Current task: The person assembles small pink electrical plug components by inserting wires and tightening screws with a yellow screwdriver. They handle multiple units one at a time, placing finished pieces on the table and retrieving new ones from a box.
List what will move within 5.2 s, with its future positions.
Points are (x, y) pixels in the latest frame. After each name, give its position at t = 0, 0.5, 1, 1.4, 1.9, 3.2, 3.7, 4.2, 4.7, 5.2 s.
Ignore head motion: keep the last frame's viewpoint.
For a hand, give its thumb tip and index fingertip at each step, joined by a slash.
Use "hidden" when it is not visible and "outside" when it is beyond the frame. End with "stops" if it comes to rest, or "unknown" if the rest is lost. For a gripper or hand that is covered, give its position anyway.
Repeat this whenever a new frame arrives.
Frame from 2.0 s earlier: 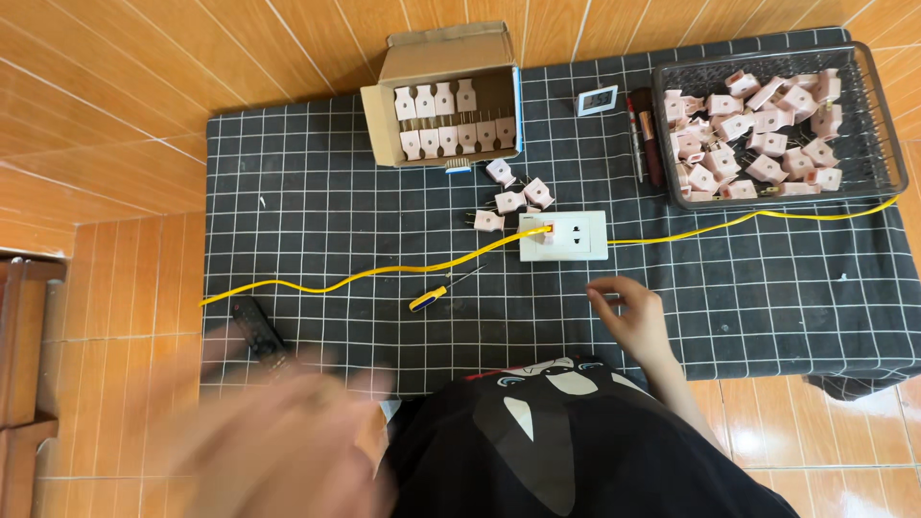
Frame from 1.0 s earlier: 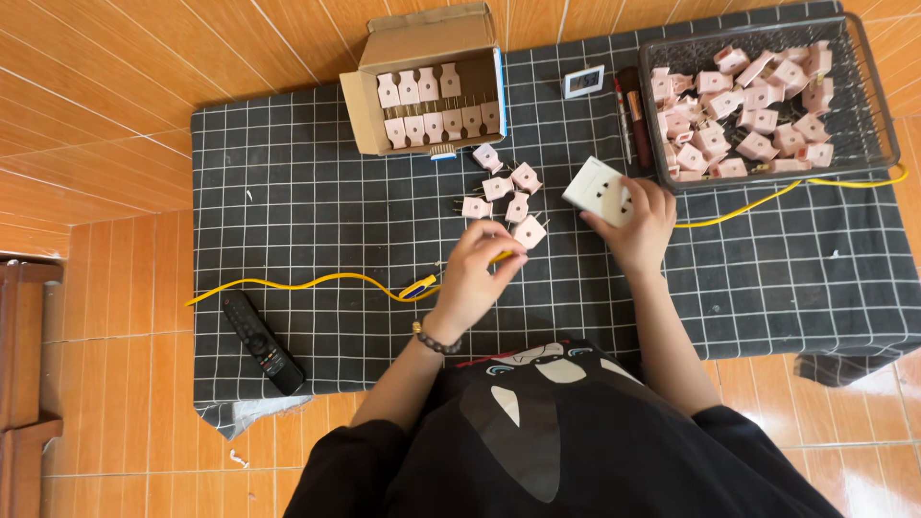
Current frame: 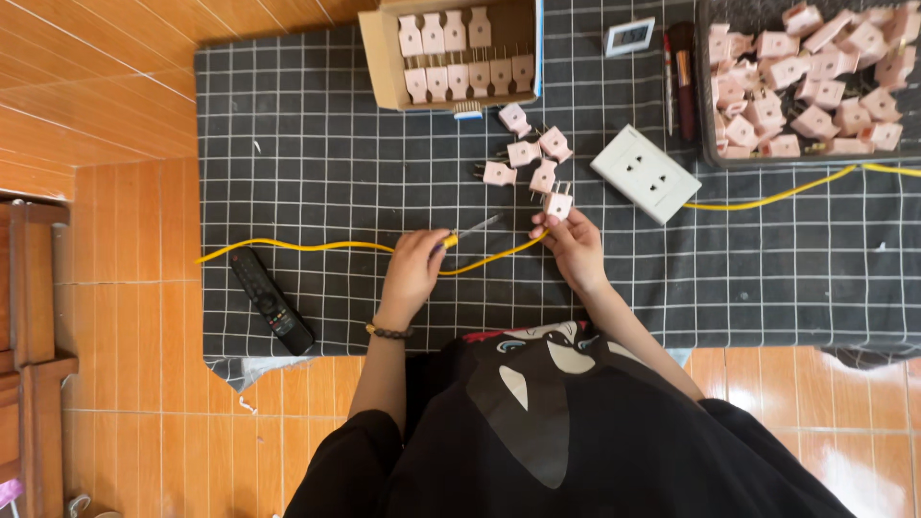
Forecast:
yellow screwdriver: (452, 240) (499, 252) (505, 250) (507, 243) (497, 238) (493, 238) (489, 242) (491, 240) (462, 237) (459, 240)
pink plug body: (558, 206) (552, 210) (548, 212) (547, 212) (546, 213) (544, 212) (546, 211) (547, 211) (551, 211) (545, 232)
left hand: (442, 250)/(449, 230) (500, 261)/(505, 244) (511, 258)/(503, 246) (504, 251)/(506, 244) (489, 248)/(494, 233) (486, 228)/(484, 239) (497, 237)/(497, 225) (494, 241)/(495, 226) (469, 239)/(470, 223) (549, 252)/(551, 215)
right hand: (550, 214)/(546, 210) (543, 223)/(542, 209) (537, 226)/(542, 207) (537, 226)/(544, 205) (536, 226)/(546, 203) (535, 226)/(544, 203) (537, 225)/(545, 202) (536, 225)/(551, 191) (567, 219)/(550, 195) (548, 232)/(531, 216)

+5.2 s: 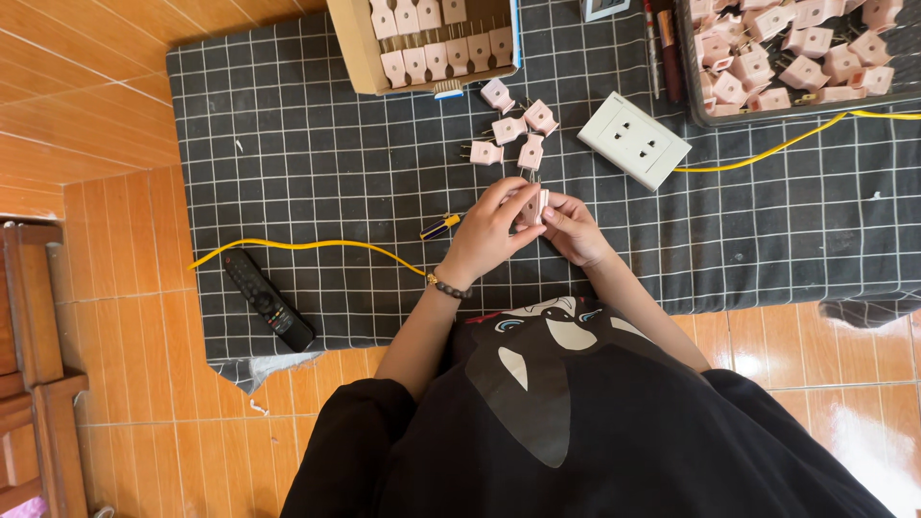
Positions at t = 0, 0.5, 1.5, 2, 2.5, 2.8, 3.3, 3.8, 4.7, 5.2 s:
yellow screwdriver: (449, 222) (449, 221) (492, 222) (486, 218) (484, 218) (480, 215) (476, 219) (477, 221) (493, 236) (487, 235)
pink plug body: (535, 206) (552, 186) (548, 193) (548, 195) (547, 195) (545, 197) (542, 198) (541, 193) (541, 193) (531, 195)
left hand: (540, 226)/(539, 188) (442, 234)/(447, 212) (488, 232)/(493, 215) (482, 224)/(490, 204) (478, 213)/(480, 212) (478, 218)/(486, 203) (467, 203)/(470, 217) (470, 219)/(480, 213) (511, 236)/(513, 232) (506, 236)/(510, 232)
right hand: (538, 206)/(520, 192) (564, 190)/(536, 176) (559, 198)/(535, 186) (557, 201)/(538, 191) (555, 203)/(538, 192) (552, 204)/(536, 194) (546, 205)/(532, 192) (551, 197)/(533, 188) (557, 196)/(539, 189) (552, 203)/(538, 184)

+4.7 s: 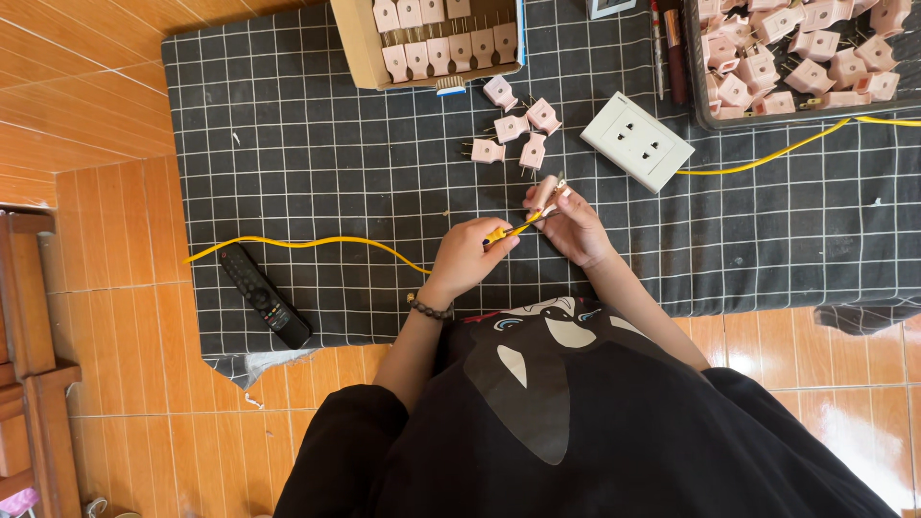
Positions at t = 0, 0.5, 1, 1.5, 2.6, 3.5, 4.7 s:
pink plug body: (544, 193) (533, 195) (529, 194) (543, 195) (528, 206) stops
metal plug pin: hidden hidden (533, 174) (526, 179) (544, 194) (548, 204) (546, 202)
left hand: (513, 237)/(515, 232) (508, 236)/(512, 232) (503, 237)/(504, 230) (503, 238)/(504, 230) (497, 240)/(496, 217) (481, 235)/(491, 221) (489, 216)/(485, 212)
right hand: (560, 196)/(541, 189) (555, 203)/(540, 184) (551, 195)/(534, 177) (547, 206)/(557, 175) (558, 190)/(550, 191) (552, 200)/(550, 201) (542, 203)/(542, 203)

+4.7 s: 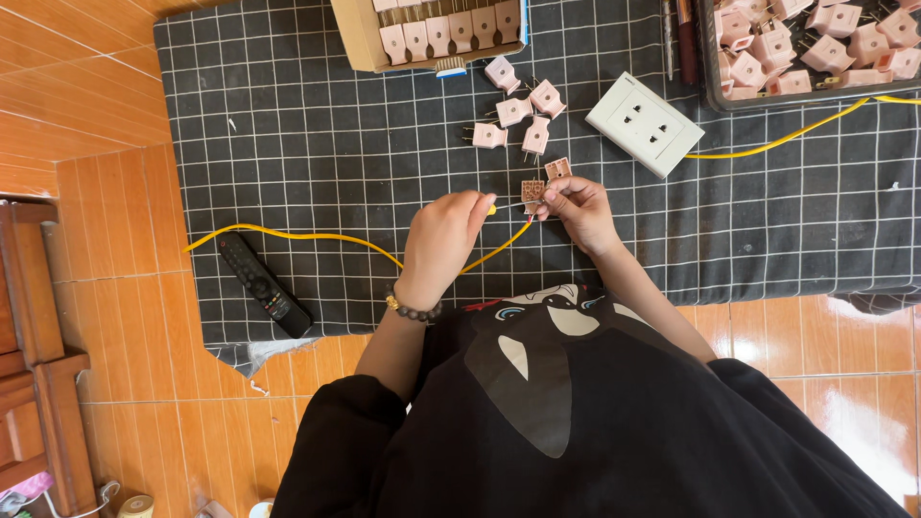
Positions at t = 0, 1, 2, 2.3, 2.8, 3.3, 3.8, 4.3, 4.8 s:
yellow screwdriver: (492, 210) (489, 211) (502, 230) (508, 232) (511, 231) (509, 229) (514, 235) (484, 215) (486, 215)
metal plug pin: (548, 191) (550, 190) (551, 187) (547, 190) (550, 192) (578, 148) stops
metal plug pin: (538, 170) (539, 173) (538, 170) (537, 170) (540, 173) (553, 179) (558, 185) (557, 185) (552, 191)
left hand: (490, 206)/(486, 202) (491, 215)/(501, 200) (504, 234)/(505, 221) (508, 239)/(510, 224) (512, 238)/(513, 224) (513, 233)/(513, 220) (521, 244)/(522, 222) (483, 224)/(488, 206) (477, 222)/(496, 210)
right hand: (545, 192)/(545, 192) (551, 188)/(550, 189) (558, 183)/(557, 187) (546, 192)/(549, 195) (549, 193)/(551, 196) (580, 168)/(563, 166) (564, 182)/(554, 175) (564, 181)/(556, 181) (555, 188)/(555, 188)

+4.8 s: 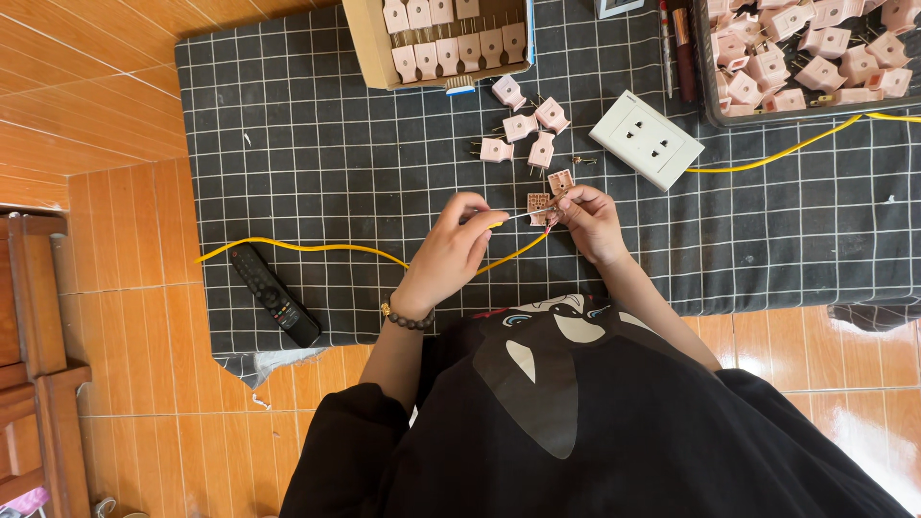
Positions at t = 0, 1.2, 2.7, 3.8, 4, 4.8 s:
yellow screwdriver: (497, 223) (494, 227) (487, 228) (484, 235) (482, 232) (520, 224)
left hand: (487, 230)/(506, 219) (495, 236)/(500, 227) (498, 229)/(499, 218) (498, 228)/(500, 219) (499, 229)/(498, 220) (542, 224)/(541, 223)

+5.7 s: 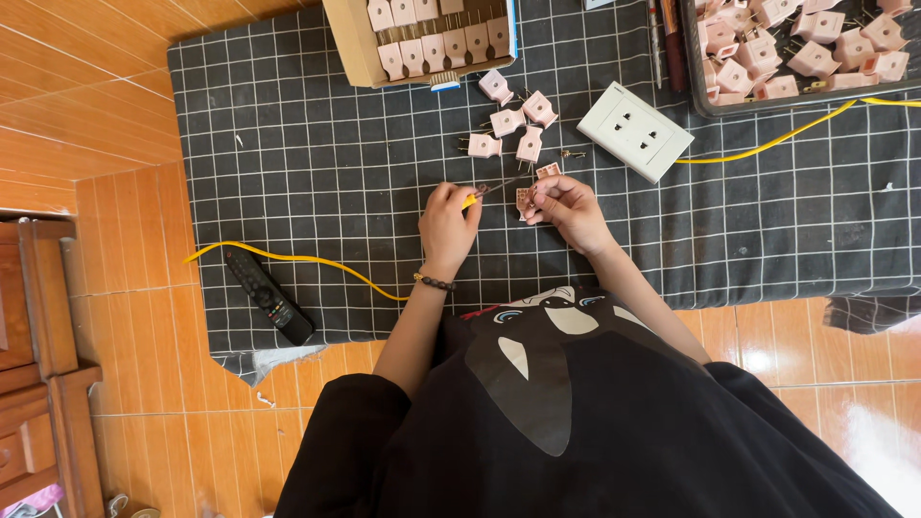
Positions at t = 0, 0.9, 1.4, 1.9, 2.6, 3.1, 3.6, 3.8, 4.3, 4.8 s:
yellow screwdriver: (469, 201) (498, 235) (475, 235) (475, 232) (498, 241) (515, 220) (572, 168) (555, 174) (486, 230) (518, 255)
pink plug body: (525, 201) (525, 201) (527, 198) (523, 222) (540, 236) (564, 225) (671, 201) (670, 199) (581, 213) (569, 236)
metal plug pin: (573, 154) (573, 154) (573, 154) (573, 154) (573, 154) (573, 154) (572, 152) (572, 151) (527, 197) (547, 233)
metal plug pin: (531, 200) (523, 217) (507, 218) (502, 221) (533, 232) hidden hidden hidden (574, 202) (559, 226)
left hand: (477, 199)/(474, 195) (512, 219)/(520, 212) (493, 218)/(497, 212) (496, 214)/(499, 211) (513, 221)/(523, 227) (543, 211)/(547, 205) (564, 171)/(580, 150) (559, 172)/(575, 154) (524, 224)/(528, 214) (531, 234)/(543, 237)
right hand: (537, 195)/(533, 191) (531, 206)/(532, 191) (521, 212)/(542, 187) (524, 234)/(522, 207) (532, 249)/(521, 228) (566, 219)/(553, 221) (681, 188)/(665, 186) (682, 186)/(664, 184) (574, 217)/(565, 203) (558, 257)/(551, 227)

